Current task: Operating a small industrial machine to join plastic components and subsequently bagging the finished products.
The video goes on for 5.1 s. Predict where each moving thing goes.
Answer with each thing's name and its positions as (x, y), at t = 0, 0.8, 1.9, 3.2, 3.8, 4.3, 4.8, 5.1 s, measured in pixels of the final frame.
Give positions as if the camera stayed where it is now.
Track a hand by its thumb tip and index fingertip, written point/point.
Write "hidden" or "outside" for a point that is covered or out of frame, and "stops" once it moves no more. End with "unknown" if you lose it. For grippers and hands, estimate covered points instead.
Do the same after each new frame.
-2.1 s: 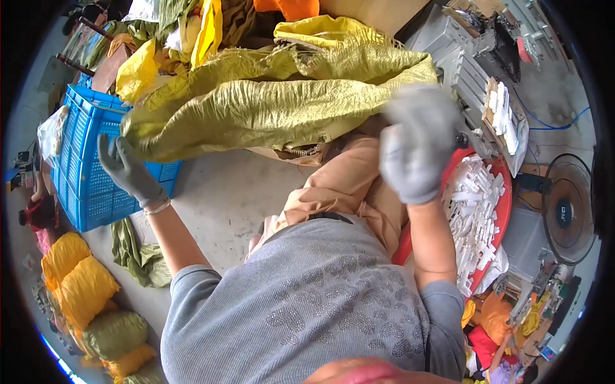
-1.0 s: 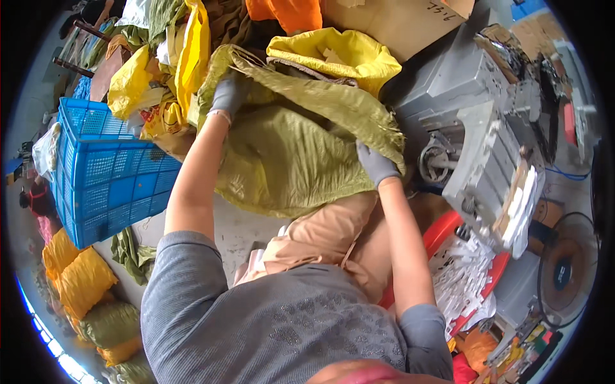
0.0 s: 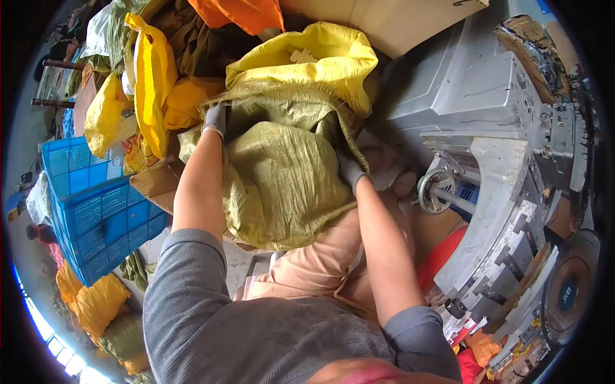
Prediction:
olive green woven sack: (283, 168) (287, 162) (304, 169) (284, 147) (283, 152) (258, 156) (269, 153) (265, 157)
yellow woven sack: (307, 62) (307, 62) (383, 77) (364, 78) stops
left hand: (239, 100)/(234, 97) (269, 100)/(268, 78) (404, 13)/(408, 2) (237, 71)/(236, 68) (212, 113)/(220, 108) (233, 212)/(231, 205) (237, 201)/(236, 195) (237, 205)/(235, 202)
right hand: (347, 148)/(351, 140) (350, 90)/(353, 70) (387, 153)/(390, 146) (338, 116)/(347, 103) (380, 161)/(383, 152) (334, 214)/(330, 197) (288, 226)/(284, 206) (289, 223)/(287, 205)

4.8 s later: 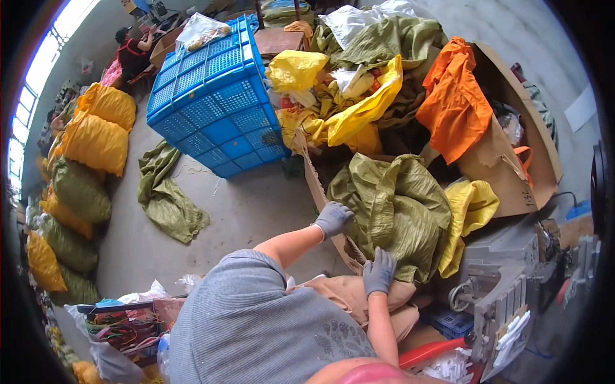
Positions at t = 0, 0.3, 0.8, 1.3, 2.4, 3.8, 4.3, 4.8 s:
olive green woven sack: (394, 213) (390, 213) (393, 212) (393, 223) (389, 220) (374, 226) (382, 219) (380, 227)
left hand: (350, 220)/(351, 217) (349, 222)/(347, 220) (351, 207)/(350, 205) (346, 202)/(345, 200) (314, 182)/(315, 174) (387, 174)/(387, 170) (392, 147)/(393, 154) (386, 168)/(389, 172)
right hand: (369, 262)/(380, 248) (371, 261)/(381, 250) (378, 251)/(382, 241) (350, 263)/(352, 255) (398, 263)/(398, 257) (403, 246)/(405, 242) (436, 224)/(437, 217) (421, 261)/(424, 260)

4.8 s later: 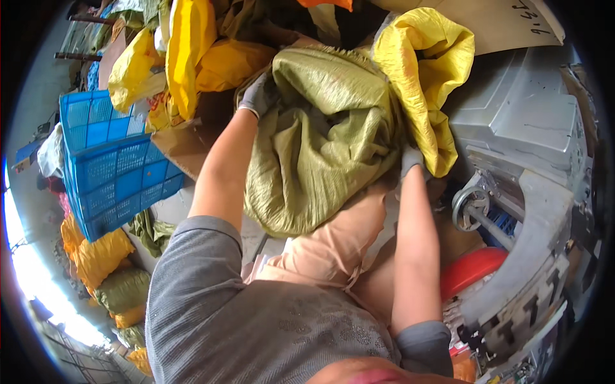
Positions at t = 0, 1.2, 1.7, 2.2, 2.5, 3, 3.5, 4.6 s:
olive green woven sack: (319, 134) (282, 150) (294, 146) (308, 143) (308, 143) (323, 142) (308, 145) (313, 200)
left hand: (266, 74)/(276, 72) (206, 155)/(211, 151) (296, 134)/(296, 118) (301, 89)/(292, 88) (282, 57)/(277, 54) (290, 60)/(288, 57) (239, 154)/(245, 146) (333, 269)/(341, 259)
right hand: (398, 140)/(403, 134) (275, 246)/(271, 226) (289, 227)/(303, 216) (293, 229)/(299, 225) (292, 230)/(296, 223) (294, 257)/(299, 244) (429, 306)/(435, 300) (418, 305)/(427, 300)

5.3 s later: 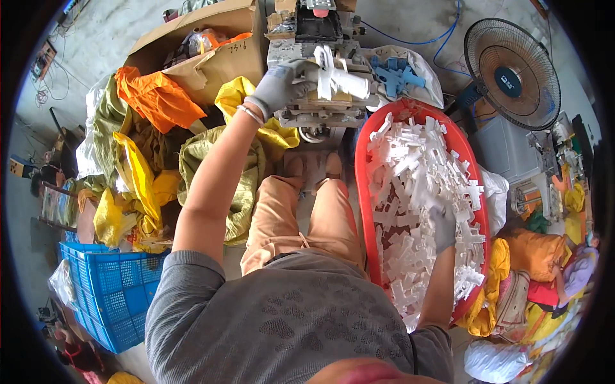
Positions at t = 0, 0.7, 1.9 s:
white plastic toy gun piece: (325, 72) (202, 173) hidden
left hand: (312, 84)/(314, 66) (197, 191)/(193, 185) (198, 207)/(198, 204)
right hand: (432, 210)/(434, 199) (360, 93)/(353, 78) (389, 201)/(388, 192)

